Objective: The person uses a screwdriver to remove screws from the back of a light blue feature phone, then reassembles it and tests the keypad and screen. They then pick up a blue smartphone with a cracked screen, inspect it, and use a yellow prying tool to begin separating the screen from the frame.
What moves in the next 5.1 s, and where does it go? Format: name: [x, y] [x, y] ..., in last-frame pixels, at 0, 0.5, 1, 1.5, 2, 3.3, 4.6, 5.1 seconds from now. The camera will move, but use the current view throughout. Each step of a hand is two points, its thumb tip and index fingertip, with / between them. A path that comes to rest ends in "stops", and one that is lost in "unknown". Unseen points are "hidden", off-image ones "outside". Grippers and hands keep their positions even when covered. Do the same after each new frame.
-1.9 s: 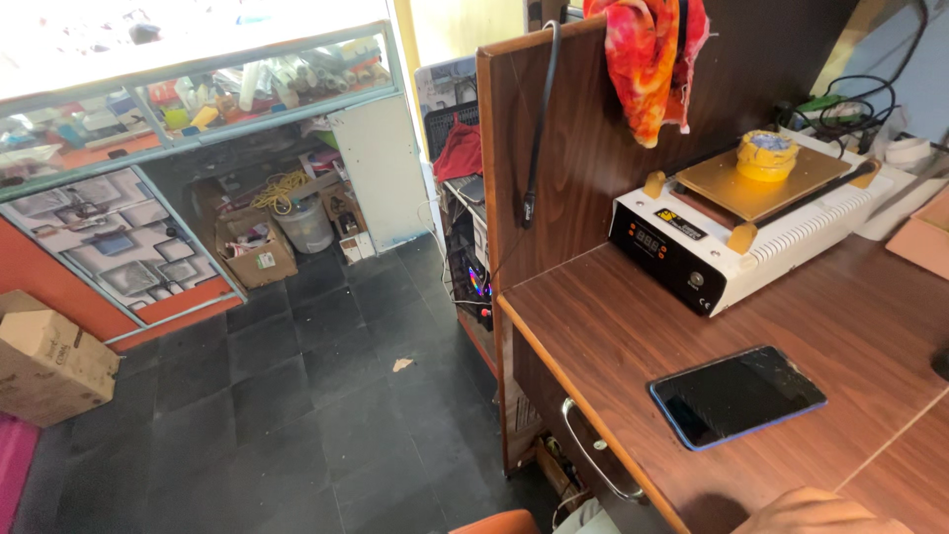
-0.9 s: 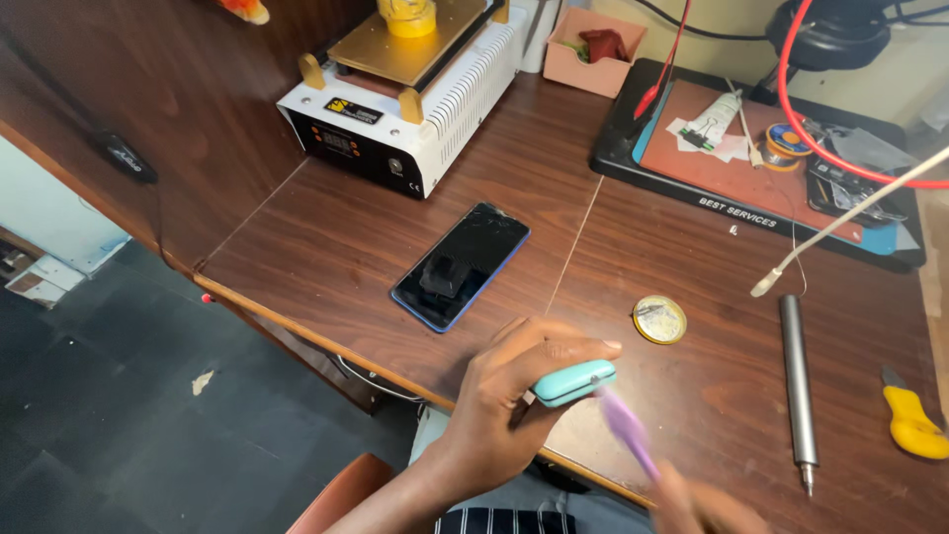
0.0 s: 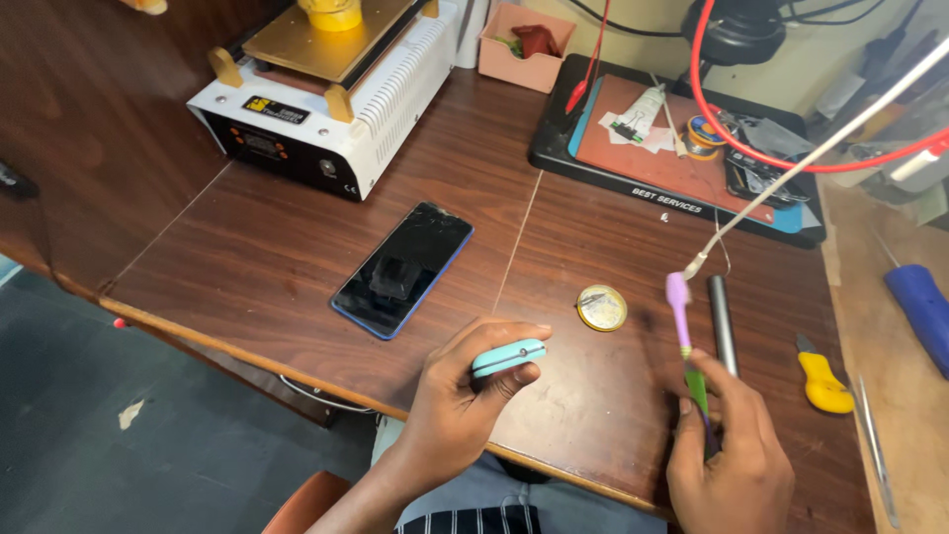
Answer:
light blue feature phone: [507, 360] [492, 345] [497, 346] [513, 335] [510, 339] [504, 332] [516, 343] [552, 352]
purple and green toothbrush: [691, 368] [658, 324] [718, 297] [698, 286] stops
small round yellow tin: [601, 307] [686, 268] [681, 226] stops
gray pen-shaped screwdriver: [724, 338] [724, 338] [724, 338] [740, 356] [729, 296] stops
metal tweezers: [876, 449] [876, 449] [876, 449] [876, 449] [873, 438] [774, 305] stops
left hand: [536, 372]/[545, 338] [521, 358]/[527, 325] [521, 363]/[528, 328] [517, 355]/[519, 317] [517, 358]/[519, 326] [521, 340]/[518, 315] [537, 363]/[524, 325] [557, 366]/[535, 293]
right hand: [691, 410]/[697, 360] [663, 385]/[642, 339] [698, 371]/[709, 327] [737, 462]/[749, 434] [825, 430]/[859, 398] [720, 429]/[730, 400] [712, 427]/[718, 419] [711, 428]/[719, 423]

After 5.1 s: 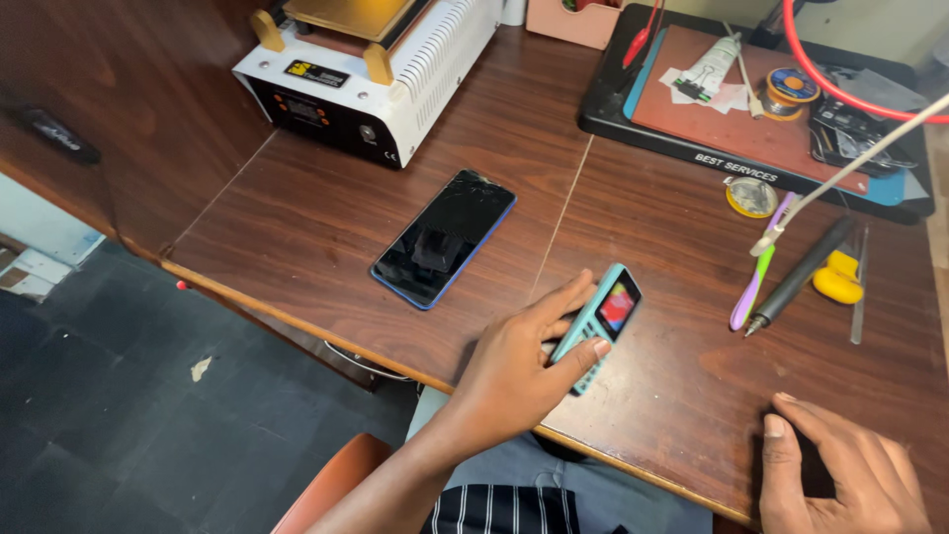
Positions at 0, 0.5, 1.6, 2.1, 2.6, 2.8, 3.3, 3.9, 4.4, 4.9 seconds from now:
light blue feature phone: [596, 329] [638, 350] stops
blue smartphone with cracked screen: [443, 239] [443, 239] [453, 241] [658, 369] [683, 418] [668, 423] [665, 423] [676, 433] [662, 432] [652, 423]
left hand: [601, 345]/[580, 267] [594, 353]/[586, 293] [464, 278]/[410, 207] [653, 452]/[569, 320] [556, 416]/[541, 372] [545, 420]/[535, 378] [538, 424]/[532, 389] [540, 419]/[537, 385] [536, 414]/[533, 382] [598, 487]/[581, 413]
right hand: [773, 420]/[783, 415] [778, 424]/[785, 417] [776, 423]/[781, 416] [706, 418]/[639, 338] [757, 440]/[648, 365] [746, 440]/[636, 368] [742, 437]/[635, 373] [754, 457]/[630, 383] [740, 447]/[617, 385] [729, 436]/[625, 381]

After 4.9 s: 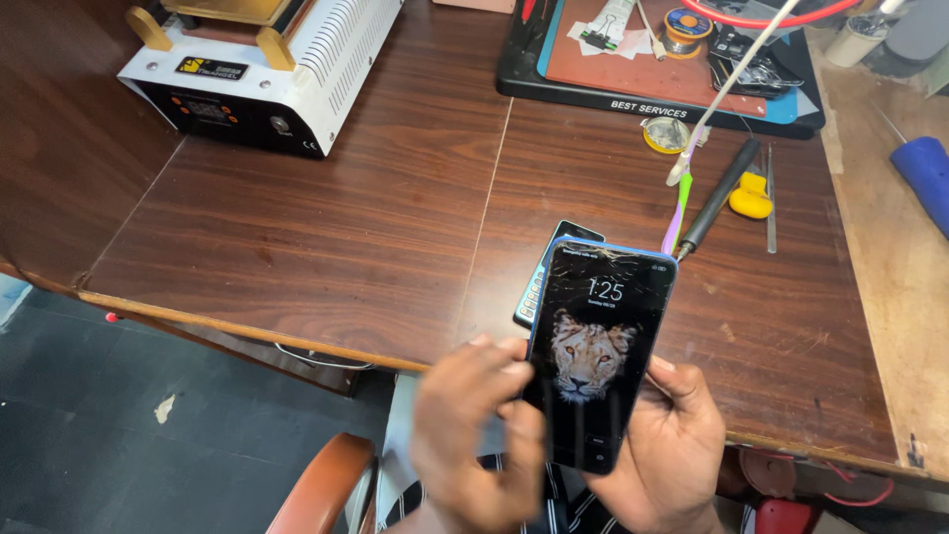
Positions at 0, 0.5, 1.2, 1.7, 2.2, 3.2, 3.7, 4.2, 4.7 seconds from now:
blue smartphone with cracked screen: [596, 355] [542, 480] [593, 404] [610, 405] [621, 405] [631, 391] [644, 370] [660, 374] [676, 388]
left hand: [548, 420]/[525, 356] [681, 394]/[636, 216] [476, 244]/[441, 193] stops
right hand: [665, 352]/[566, 322] [600, 385]/[528, 355] [665, 372]/[552, 355] [683, 378]/[564, 360] [702, 378]/[577, 356] [709, 366]/[594, 335] [765, 355]/[623, 315] [786, 367]/[625, 326] [800, 393]/[630, 339]

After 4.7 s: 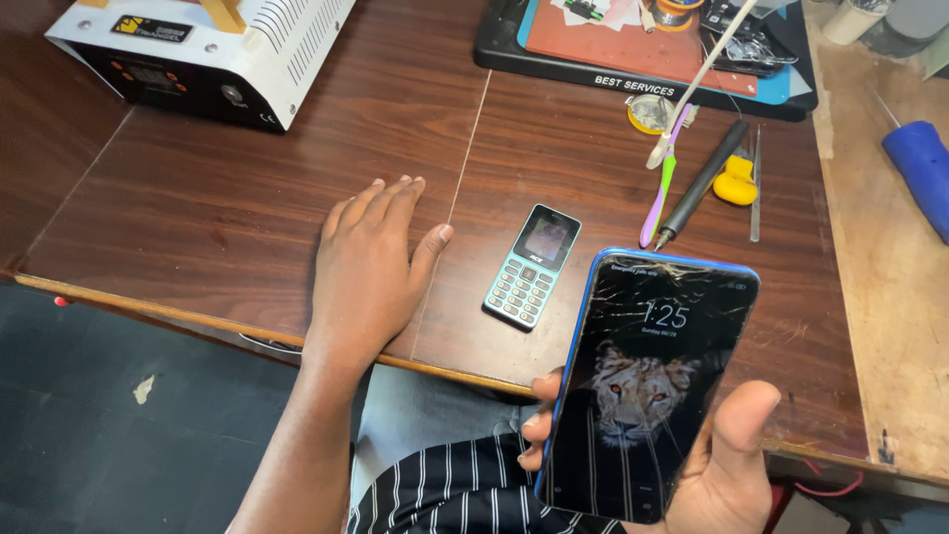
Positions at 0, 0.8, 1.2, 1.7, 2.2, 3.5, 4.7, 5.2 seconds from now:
blue smartphone with cracked screen: [645, 386] [635, 400] [629, 401] [619, 395] [631, 392] [630, 384] [615, 396] [614, 401]
left hand: [444, 228]/[412, 179] [482, 274]/[476, 245] [562, 369]/[581, 327] [567, 377]/[577, 336] [575, 406]/[538, 338] [591, 424]/[586, 325] [571, 428]/[562, 327] [596, 425]/[564, 341]
right hand: [773, 393]/[599, 333] [758, 410]/[584, 337] [754, 424]/[604, 335] [737, 430]/[611, 338] [730, 432]/[615, 333] [716, 431]/[625, 357] [704, 427]/[609, 367] [709, 407]/[611, 356]

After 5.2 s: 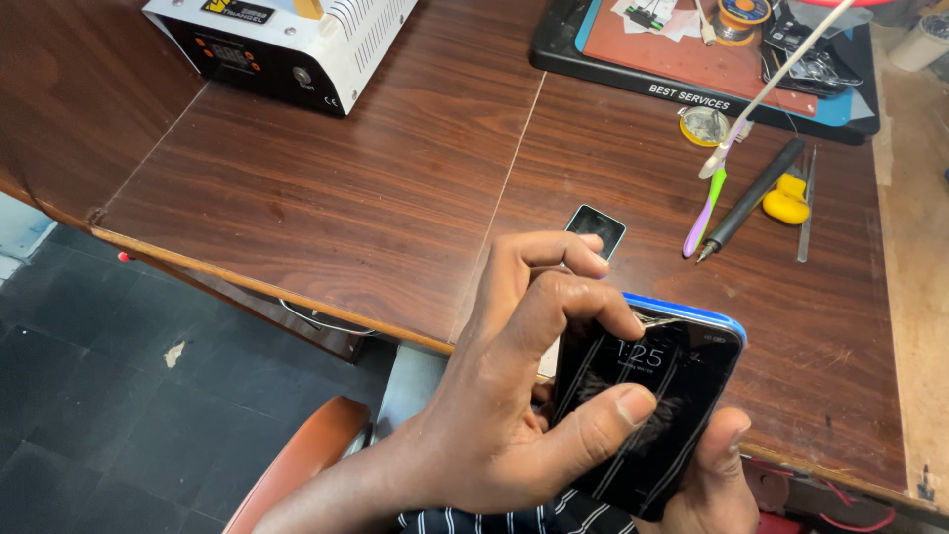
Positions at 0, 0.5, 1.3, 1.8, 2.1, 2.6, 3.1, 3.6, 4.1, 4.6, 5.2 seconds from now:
blue smartphone with cracked screen: [645, 405] [643, 406] [637, 414] [647, 424] [646, 424] [647, 421] [664, 395] [664, 389] [655, 356] [654, 352] [660, 341]
left hand: [644, 411]/[617, 329] [638, 359]/[613, 318] [614, 328]/[590, 304] [540, 314]/[514, 301] [547, 317]/[517, 308] [484, 235]/[475, 226] [480, 232]/[473, 218] [511, 250]/[489, 206] [514, 255]/[490, 214] stops
right hand: [745, 418]/[644, 361] [741, 418]/[646, 358] [744, 409]/[620, 348] [757, 398]/[600, 355] [756, 396]/[601, 355] [756, 398]/[598, 352] [769, 379]/[615, 342] [772, 380]/[617, 338] [749, 340]/[633, 306] [742, 339]/[636, 302] [766, 349]/[632, 294]

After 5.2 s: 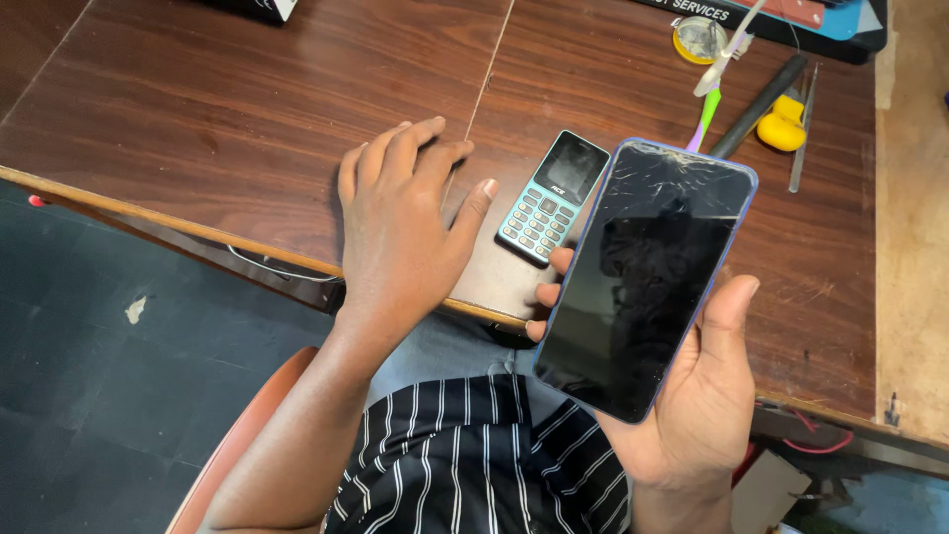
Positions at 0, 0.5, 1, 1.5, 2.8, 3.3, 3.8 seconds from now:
blue smartphone with cracked screen: [645, 279] [654, 285] [648, 299] [583, 327] [514, 306] [492, 300] [528, 359]
left hand: [487, 189]/[461, 147] [486, 189]/[460, 146] [485, 182]/[470, 131] [639, 411]/[526, 226] [484, 215]/[517, 195] [476, 214]/[510, 198] [555, 271]/[595, 254]
right hand: [758, 283]/[616, 228] [754, 285]/[624, 234] [757, 302]/[606, 247] [660, 381]/[587, 307] [480, 469]/[549, 310] [464, 463]/[524, 319] [583, 333]/[627, 289]

